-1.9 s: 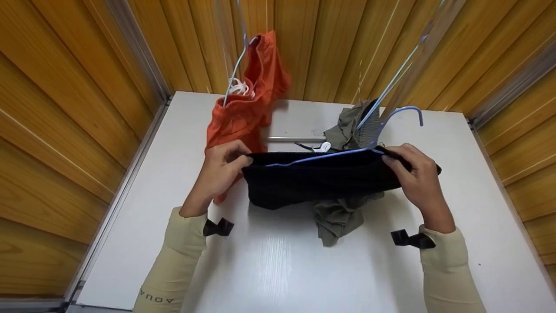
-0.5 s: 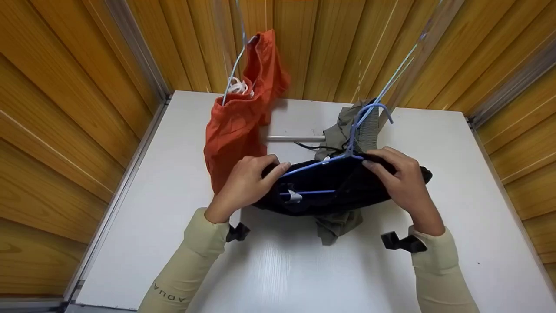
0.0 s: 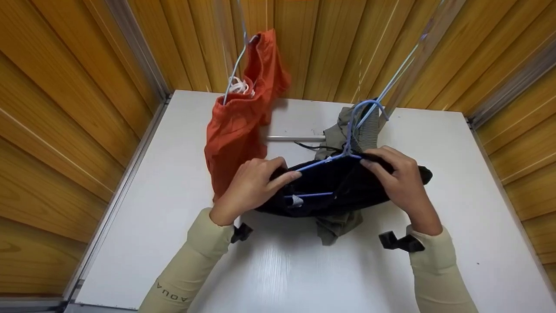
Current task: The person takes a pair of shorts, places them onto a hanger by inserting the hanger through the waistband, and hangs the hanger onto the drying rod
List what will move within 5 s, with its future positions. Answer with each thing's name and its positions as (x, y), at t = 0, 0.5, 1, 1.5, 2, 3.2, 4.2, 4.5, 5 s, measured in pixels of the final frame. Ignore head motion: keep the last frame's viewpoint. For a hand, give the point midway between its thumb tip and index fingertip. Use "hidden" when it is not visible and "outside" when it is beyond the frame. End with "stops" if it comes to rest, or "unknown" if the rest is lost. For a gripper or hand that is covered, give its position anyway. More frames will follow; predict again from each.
black shorts: (336, 187) (336, 187) (329, 184) (325, 188) (323, 190) (320, 187) (305, 156) (303, 143) (302, 127)
blue wire hanger: (346, 155) (343, 155) (335, 152) (331, 151) (332, 149) (322, 146) (289, 100) (287, 83) (298, 67)
left hand: (295, 180) (293, 184) (287, 182) (282, 182) (285, 187) (278, 187) (266, 158) (266, 146) (279, 131)
right hand: (367, 161) (366, 161) (374, 161) (379, 162) (380, 160) (377, 150) (383, 157) (382, 160) (378, 168)

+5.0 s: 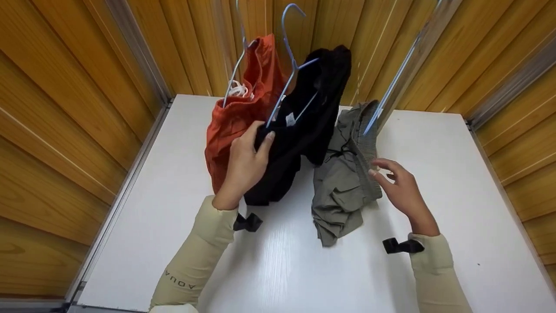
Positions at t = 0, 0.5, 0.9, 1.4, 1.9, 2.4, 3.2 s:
black shorts: (300, 129) (306, 114) (310, 110) (313, 109) (308, 111) (308, 109) (304, 105)
blue wire hanger: (295, 70) (303, 49) (309, 41) (317, 47) (314, 48) stops
left hand: (278, 133) (288, 113) (294, 102) (299, 103) (297, 106) (296, 101) (312, 130)
right hand: (376, 169) (372, 178) (370, 181) (370, 180) (370, 176) (367, 179) (366, 174)

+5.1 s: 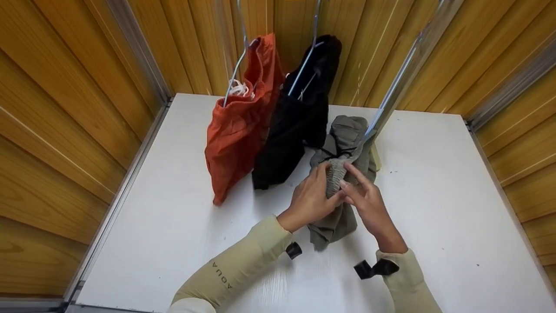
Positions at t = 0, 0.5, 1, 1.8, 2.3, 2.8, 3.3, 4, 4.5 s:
grey-green shorts: (339, 176) (337, 179) (338, 182) (339, 184) (340, 187) (338, 191) (334, 191) (339, 198) (342, 192)
left hand: (343, 179) (338, 173) (336, 173) (337, 174) (340, 174) (338, 171) (326, 161) (312, 152) (308, 149)
right hand: (349, 176) (353, 174) (360, 171) (369, 174) (371, 184) (372, 189) (381, 186) (415, 172) (428, 171)

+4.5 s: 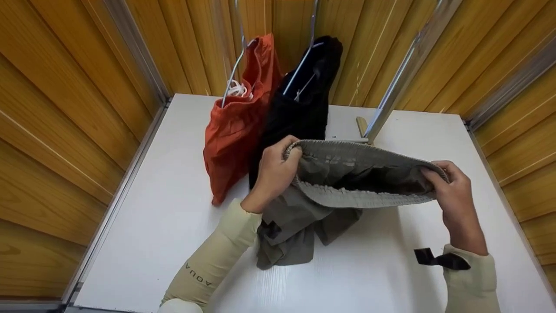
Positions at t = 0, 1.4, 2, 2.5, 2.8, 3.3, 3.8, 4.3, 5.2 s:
grey-green shorts: (341, 193) (349, 206) (352, 206) (353, 208) (354, 208) (356, 208) stops
left hand: (306, 150) (318, 168) (315, 175) (329, 171) (341, 162) (366, 142) (378, 133) (383, 120) (384, 108)

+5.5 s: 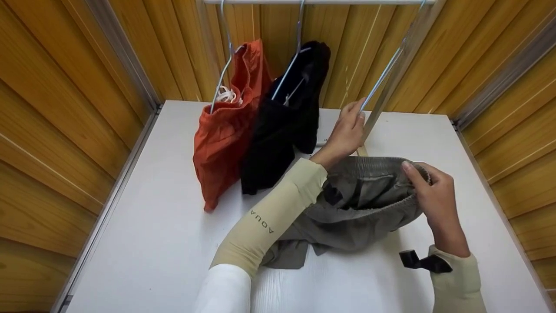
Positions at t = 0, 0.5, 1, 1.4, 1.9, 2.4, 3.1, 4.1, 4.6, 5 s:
grey-green shorts: (350, 211) (348, 210) (344, 212) (343, 210) (343, 209) stops
blue wire hanger: (403, 43) (397, 29) (393, 32) (393, 35) (376, 43) (365, 51) (351, 61) (342, 96) (338, 113) (332, 119)
left hand: (369, 107) (363, 105) (354, 111) (346, 120) (327, 127) (314, 129) (295, 138) (270, 158) (256, 161) (247, 163)
right hand: (408, 169) (410, 165) (410, 163) (406, 165) (409, 165) (410, 161) (412, 158) (415, 156) (421, 152) (421, 152)

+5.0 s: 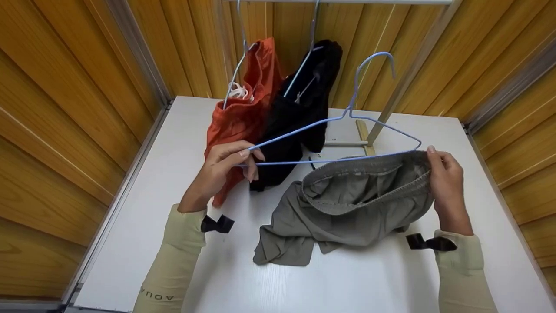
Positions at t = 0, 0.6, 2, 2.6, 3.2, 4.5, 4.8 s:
blue wire hanger: (347, 116) (366, 144) (386, 161) (393, 160) (403, 160) (420, 165) (426, 164)
left hand: (259, 159) (273, 171) (301, 176) (301, 170) (306, 183) (309, 184) (308, 178)
right hand: (433, 154) (425, 157) (401, 169) (408, 166) (416, 167) (431, 171) (437, 170)

